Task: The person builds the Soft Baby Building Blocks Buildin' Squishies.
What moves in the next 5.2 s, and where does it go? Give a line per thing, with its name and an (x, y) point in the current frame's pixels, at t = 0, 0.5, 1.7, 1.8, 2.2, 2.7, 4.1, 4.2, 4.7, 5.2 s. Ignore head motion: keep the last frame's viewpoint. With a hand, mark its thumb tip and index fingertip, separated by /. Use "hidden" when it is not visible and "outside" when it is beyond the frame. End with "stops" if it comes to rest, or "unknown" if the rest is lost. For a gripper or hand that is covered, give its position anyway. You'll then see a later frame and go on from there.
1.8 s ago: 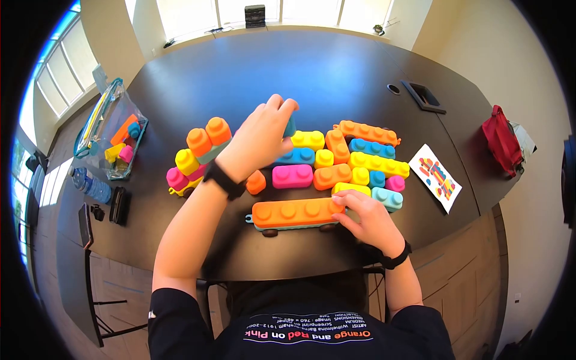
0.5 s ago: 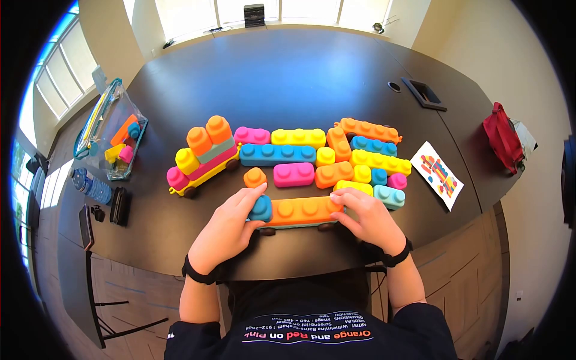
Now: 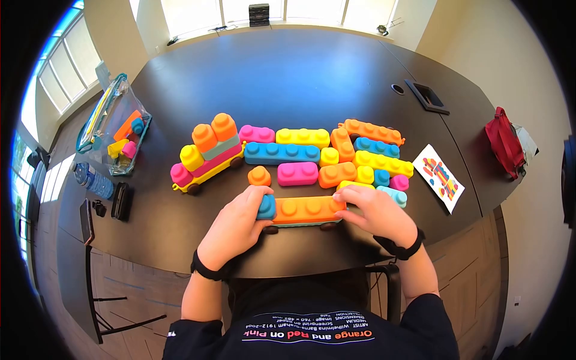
yellow three-stud block: (302, 137) (302, 137) (323, 172) (321, 197) (314, 201) (312, 203) (314, 202) (313, 202) (312, 202) (318, 202)
pink two-stud block: (298, 174) (298, 174) (298, 174) (298, 174) (298, 174) (298, 174) (298, 174) (298, 174) (298, 174) (274, 191)
left hand: (270, 219)/(270, 190) (267, 219)/(267, 191) (269, 218)/(269, 190) (271, 218)/(271, 190) (273, 218)/(273, 190) (272, 218)/(271, 190) (268, 196)/(270, 183) (274, 175)/(275, 168) (286, 179)/(289, 161) (257, 205)/(264, 173)
right hand: (339, 212)/(340, 198) (374, 164)/(375, 151) (357, 167)/(358, 154) (353, 192)/(355, 178) (329, 207)/(324, 185) (327, 208)/(318, 186) (337, 209)/(335, 186) stops

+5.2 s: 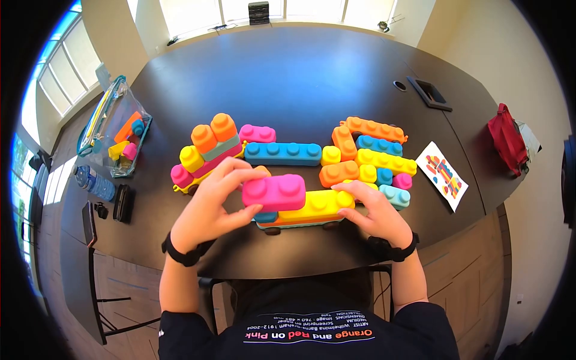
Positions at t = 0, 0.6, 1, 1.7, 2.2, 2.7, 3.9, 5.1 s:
yellow three-stud block: (319, 204) (320, 204) (313, 206) (313, 203) (319, 203) (317, 215) stops
pink two-stud block: (274, 193) (276, 202) (270, 202) (272, 201) (276, 200) (281, 199) (284, 197) (290, 210)
pink two-stud block: (257, 134) (257, 134) (257, 134) (255, 133) (328, 151) (336, 196) (340, 195) (329, 209)
long blue four-stud block: (283, 154) (283, 154) (283, 154) (283, 154) (283, 154) (283, 154) (283, 154) (311, 186)
left hand: (258, 206)/(264, 174) (267, 217)/(269, 183) (275, 206)/(264, 186) (278, 208)/(264, 186) (283, 205)/(270, 184) (286, 202)/(274, 183) (282, 202)/(277, 182) (291, 200)/(286, 169)
right hand: (339, 210)/(336, 185) (337, 210)/(335, 186) (350, 163)/(349, 145) (265, 136)/(270, 125) (346, 146)/(345, 129) (340, 202)/(334, 178) (345, 205)/(344, 175) (344, 206)/(344, 178)

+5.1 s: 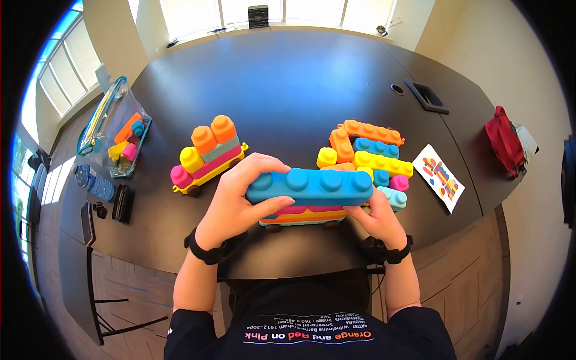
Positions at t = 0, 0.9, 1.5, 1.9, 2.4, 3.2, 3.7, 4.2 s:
yellow three-stud block: (312, 216) (315, 215) (311, 214) (307, 215) (306, 216) (302, 217) (303, 215) (307, 119)
pink two-stud block: (288, 211) (290, 211) (285, 211) (276, 212) (273, 213) (270, 213) (272, 211) (275, 104)
pink two-stud block: (327, 209) (332, 208) (330, 208) (327, 208) (326, 208) (323, 209) (324, 208) (332, 107)
long blue four-stud block: (310, 186) (309, 190) (309, 190) (306, 191) (306, 190) (305, 190) (304, 189) (310, 85)
small orange one-stud block: (257, 175) (257, 175) (257, 175) (257, 175) (248, 163) (253, 180) (255, 182) (269, 61)
teal wheeled base with long orange block: (304, 222) (306, 222) (304, 221) (299, 222) (296, 222) (294, 222) (296, 222) (298, 132)
left hand: (289, 200)/(285, 169) (282, 210)/(281, 174) (271, 195)/(277, 178) (249, 167)/(248, 149) (248, 168)/(252, 145) (252, 198)/(275, 147) (264, 214)/(253, 168) (267, 115)/(256, 78)
right hand: (341, 207)/(342, 179) (347, 201)/(351, 161) (349, 199)/(348, 170) (352, 199)/(348, 169) (351, 198)/(351, 167) (349, 198)/(349, 167) (340, 208)/(342, 169) (340, 112)/(344, 81)

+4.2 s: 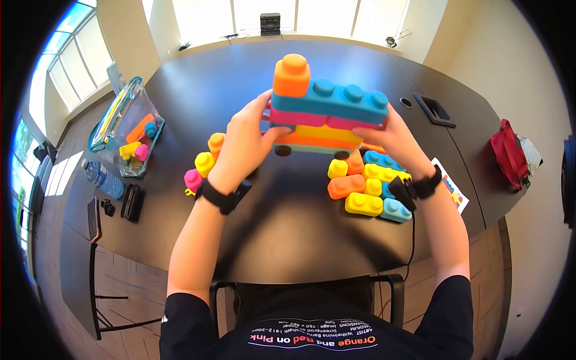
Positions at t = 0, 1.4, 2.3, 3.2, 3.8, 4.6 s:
yellow three-stud block: (328, 134) (316, 133) stops
pink two-stud block: (352, 124) (330, 123) stops
long blue four-stud block: (330, 101) (312, 109) stops
small orange one-stud block: (292, 76) (281, 95) stops
teal wheeled base with long orange block: (319, 146) (307, 145) stops
yellow wagon with stacked blocks: (206, 164) (245, 147) (242, 152) stops
orange wheeled base: (373, 148) hidden (382, 145) (327, 198) (314, 223) (319, 222)
left hand: (285, 126)/(275, 89) (245, 129)/(242, 116) (248, 160)/(245, 144) (294, 210)/(284, 176) (290, 241)/(289, 209) (292, 238)/(293, 207)
right hand: (354, 127)/(359, 96) (332, 125)/(334, 105) (386, 141)/(383, 129) (341, 213)/(331, 181) (338, 226)/(331, 203) (350, 225)/(349, 213)

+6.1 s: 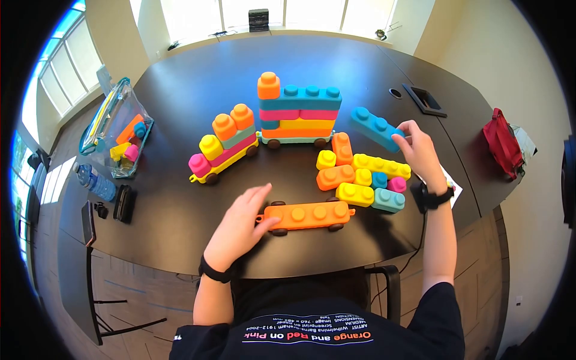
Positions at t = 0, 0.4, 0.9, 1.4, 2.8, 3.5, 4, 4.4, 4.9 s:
orange wheeled base: (306, 215) (303, 224) (301, 226) (305, 225) stops
blue three-stud block: (377, 129) (300, 205) (298, 213) stops
small yellow one-stud block: (363, 177) (363, 177) (363, 177) (363, 177) (342, 209) stops
left hand: (275, 218)/(270, 183) (275, 214)/(275, 184) (278, 215)/(277, 200) (286, 222)/(282, 200) stops
right hand: (392, 136)/(398, 129) (323, 209)/(328, 195) (317, 215)/(323, 200) (320, 215)/(324, 199) (346, 212)/(346, 195) stops

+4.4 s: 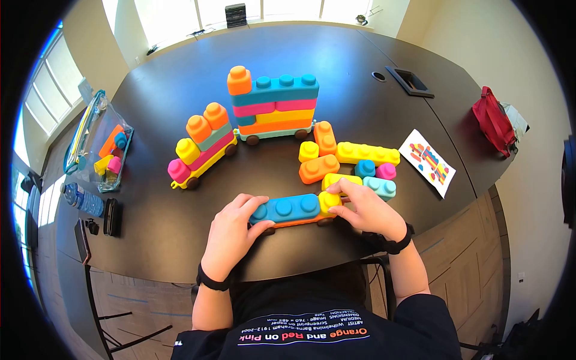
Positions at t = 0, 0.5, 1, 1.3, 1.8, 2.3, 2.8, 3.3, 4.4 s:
orange wheeled base: (294, 222) (294, 223) (289, 224) (289, 223) (283, 225) (288, 225) (290, 224) (292, 222) (295, 223)
blue three-stud block: (284, 210) (285, 209) (282, 209) (283, 209) (283, 220) (300, 208) (302, 208) (304, 207) (295, 218)
orange two-stud block: (320, 168) (320, 168) (317, 169) (315, 154) (272, 203) stops
orange two-stud block: (325, 138) (325, 138) (325, 138) (325, 138) (325, 138) (325, 138) (323, 140) (330, 164) (320, 200)
right hand: (329, 207)/(333, 190) (329, 207)/(332, 191) (333, 165)/(335, 157) (325, 159)/(329, 145) (285, 209)/(280, 189) (286, 212)/(278, 193) (322, 144)/(329, 132) (350, 160)/(344, 149) (338, 206)/(316, 186)

